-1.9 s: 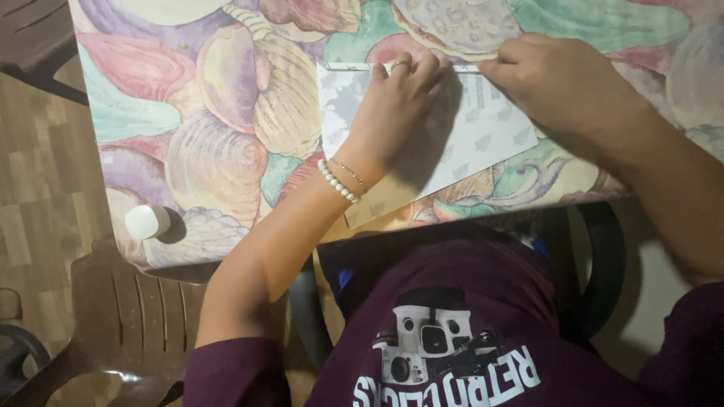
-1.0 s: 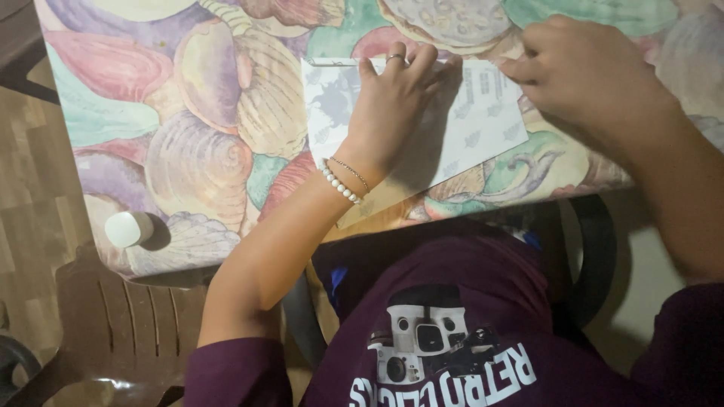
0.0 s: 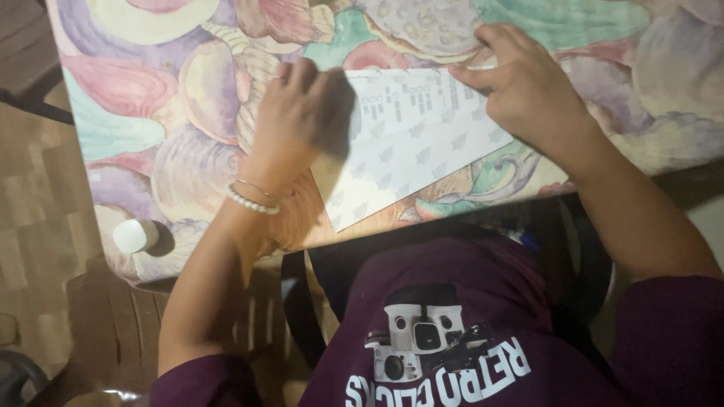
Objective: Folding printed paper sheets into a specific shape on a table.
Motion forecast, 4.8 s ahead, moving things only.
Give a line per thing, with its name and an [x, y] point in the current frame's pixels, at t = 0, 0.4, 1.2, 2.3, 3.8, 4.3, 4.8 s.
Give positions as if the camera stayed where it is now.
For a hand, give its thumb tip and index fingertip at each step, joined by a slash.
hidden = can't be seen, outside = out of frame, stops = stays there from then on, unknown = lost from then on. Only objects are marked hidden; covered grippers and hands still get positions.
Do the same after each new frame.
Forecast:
white paper sheet with black leaf print: [398, 138] [399, 133] [402, 142] [428, 79] [414, 107] [442, 109] [450, 129]
left hand: [326, 118]/[334, 97] [327, 111]/[324, 88] [370, 86]/[395, 67] [380, 165]/[364, 132] [308, 120]/[311, 117] [342, 161]/[351, 160] [345, 175]/[351, 176]
right hand: [502, 85]/[453, 77] [543, 81]/[499, 69] [528, 94]/[499, 38] [470, 95]/outside [466, 141]/[496, 114] [398, 227]/[393, 182] [420, 202]/[409, 185]

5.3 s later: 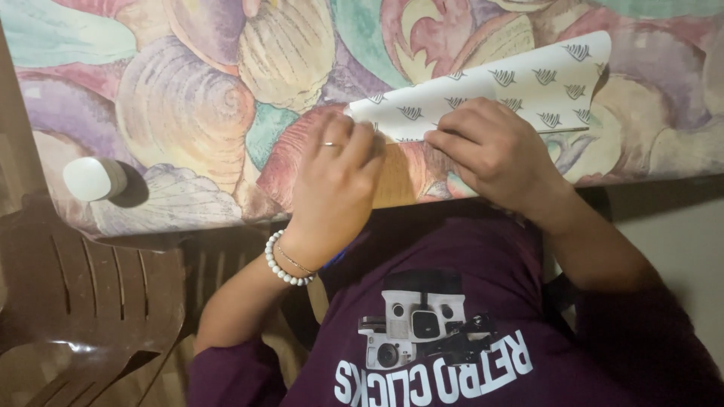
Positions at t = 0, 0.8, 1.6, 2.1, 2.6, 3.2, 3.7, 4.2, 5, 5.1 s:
left hand: [377, 143]/[378, 143] [375, 138]/[380, 138] [368, 147]/[386, 143] [364, 153]/[380, 158] [373, 153]/[402, 144] [401, 146]/[414, 140] [394, 140]/[402, 147] [392, 141]/[398, 149] [388, 150]/[404, 156] [389, 153]/[409, 150]
right hand: [439, 140]/[432, 136] [475, 133]/[478, 132] [469, 156]/[458, 111] [445, 109]/[446, 65] [560, 62]/[590, 31] [525, 132]/[513, 134] [532, 130]/[514, 134] [488, 158]/[486, 98] [560, 66]/[597, 40] [539, 126]/[529, 124]

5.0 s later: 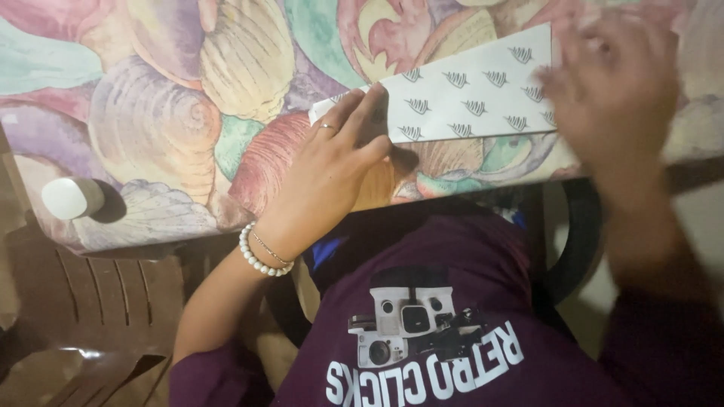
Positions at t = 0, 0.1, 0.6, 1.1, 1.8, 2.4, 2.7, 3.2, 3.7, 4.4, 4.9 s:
left hand: [355, 154]/[371, 159] [357, 157]/[376, 153] [361, 172]/[409, 135] [399, 157]/[390, 105] [411, 171]/[391, 103] [397, 173]/[407, 138] [402, 172]/[390, 115] [397, 159]/[388, 120] [385, 187]/[397, 136] [395, 166]/[374, 153] [397, 172]/[382, 143]
right hand: [529, 59]/[562, 31] [507, 121]/[496, 121] [508, 133]/[476, 135] [446, 141]/[437, 78] [557, 52]/[563, 28] [502, 131]/[484, 132] [502, 132]/[486, 132] [428, 120]/[417, 70] [522, 82]/[551, 34] [470, 156]/[468, 97] [539, 47]/[540, 62]

